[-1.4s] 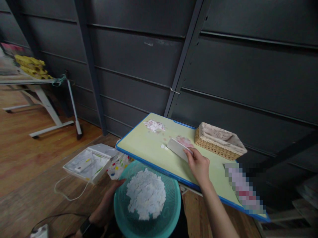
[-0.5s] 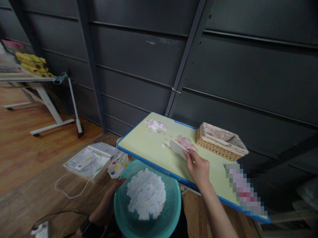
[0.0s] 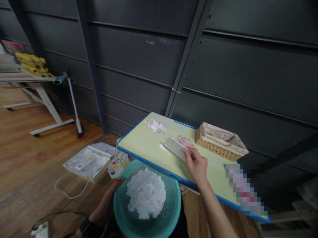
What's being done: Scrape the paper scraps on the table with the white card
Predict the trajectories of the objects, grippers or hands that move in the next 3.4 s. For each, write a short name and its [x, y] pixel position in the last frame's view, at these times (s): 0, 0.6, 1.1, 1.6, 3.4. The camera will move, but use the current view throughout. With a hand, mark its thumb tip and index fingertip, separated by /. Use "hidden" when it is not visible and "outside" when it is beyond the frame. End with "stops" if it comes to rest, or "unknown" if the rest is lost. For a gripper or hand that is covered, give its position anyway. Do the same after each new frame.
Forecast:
white card: [175, 148] [176, 145] [170, 148] [160, 159] [174, 133]
small white paper scraps: [162, 147] [162, 147] [157, 152] [151, 156] hidden
right hand: [186, 151]/[184, 150] [183, 150]/[182, 148] [179, 154]/[178, 152] [171, 165]/[168, 161] [180, 136]/[179, 137]

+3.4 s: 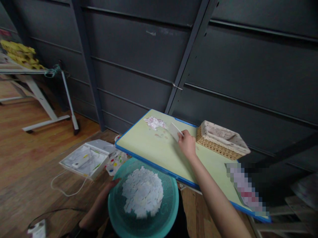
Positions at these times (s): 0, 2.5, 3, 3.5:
white card: [175, 132] [170, 139] [169, 129] [168, 131]
teal basin of paper scraps: [144, 200] [152, 210] hidden hidden
left hand: [122, 179]/[127, 178] [130, 189]/[135, 187] unknown
right hand: [181, 134]/[180, 135] [174, 149]/[170, 139] [177, 126]/[175, 123] [175, 128]/[174, 124]

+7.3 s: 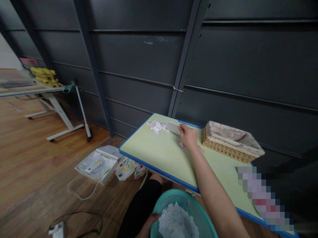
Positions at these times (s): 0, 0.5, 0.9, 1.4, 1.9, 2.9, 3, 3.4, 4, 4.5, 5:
white card: [173, 128] [175, 130] [176, 131] [177, 131] [172, 131] [167, 131] [167, 131] [166, 132] [174, 136] [170, 140] [171, 135]
teal basin of paper scraps: hidden hidden [181, 218] [180, 218] [179, 218] [179, 217] [179, 217] [179, 216] [166, 207] [154, 199] [152, 198]
small white paper scraps: hidden hidden hidden [162, 141] [162, 141] [162, 141] [162, 141] [162, 141] [161, 143] [157, 151] [158, 150]
right hand: [180, 127]/[180, 126] [181, 127]/[181, 126] [183, 127]/[182, 126] [183, 127]/[183, 127] [179, 127]/[178, 126] [173, 131]/[171, 128] [173, 130]/[173, 128] [172, 131]/[170, 129] [181, 129]/[179, 129] [176, 132]/[174, 134] [178, 129]/[176, 129]

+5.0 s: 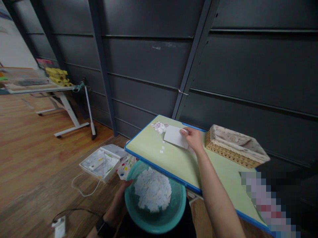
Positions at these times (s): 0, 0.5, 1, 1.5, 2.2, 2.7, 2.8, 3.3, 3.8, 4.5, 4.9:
white card: [175, 136] [173, 141] [178, 140] [177, 142] [172, 147] [168, 155] [168, 149] [181, 130] [178, 134] [169, 134] [173, 132]
small white paper scraps: [162, 150] [161, 152] [162, 151] [162, 153] [159, 158] [157, 168] hidden hidden hidden hidden hidden
left hand: [135, 181]/[139, 179] [134, 181]/[137, 177] [135, 181]/[137, 182] [134, 181]/[137, 179] [133, 179]/[136, 176] [132, 180]/[136, 179] [131, 180]/[135, 180] [131, 180]/[133, 182] [132, 180]/[135, 177] stops
right hand: [182, 131]/[180, 131] [180, 133]/[178, 135] [183, 132]/[181, 133] [181, 134]/[180, 136] [177, 144]/[181, 144] [175, 150]/[179, 148] [176, 144]/[179, 144] [188, 127]/[188, 128] [183, 132]/[183, 134] [174, 136]/[173, 135] [180, 133]/[178, 132]

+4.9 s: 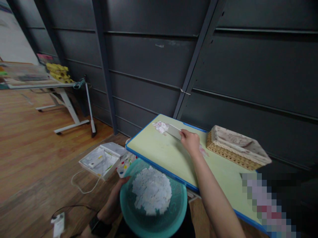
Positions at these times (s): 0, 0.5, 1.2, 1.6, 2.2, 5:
white card: [174, 132] [168, 133] [167, 134] [167, 132] [169, 133] [176, 128]
teal basin of paper scraps: [154, 198] [154, 198] [153, 198] [154, 198] [154, 199] [166, 209]
right hand: [181, 133]/[179, 132] [175, 134]/[173, 133] [174, 134]/[171, 133] [175, 132]/[173, 131] [177, 134]/[175, 134] [183, 126]/[182, 123]

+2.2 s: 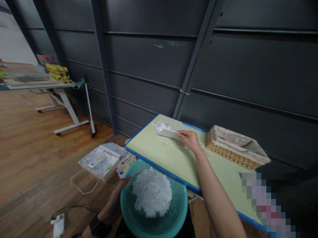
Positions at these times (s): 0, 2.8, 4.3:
white card: [168, 134] [175, 128] [178, 129]
teal basin of paper scraps: [154, 199] [165, 209] [167, 211]
left hand: [133, 180]/[136, 178] [145, 198]/[153, 198] [145, 200]/[153, 204]
right hand: [177, 134]/[175, 134] [182, 126]/[182, 123] [185, 125]/[184, 124]

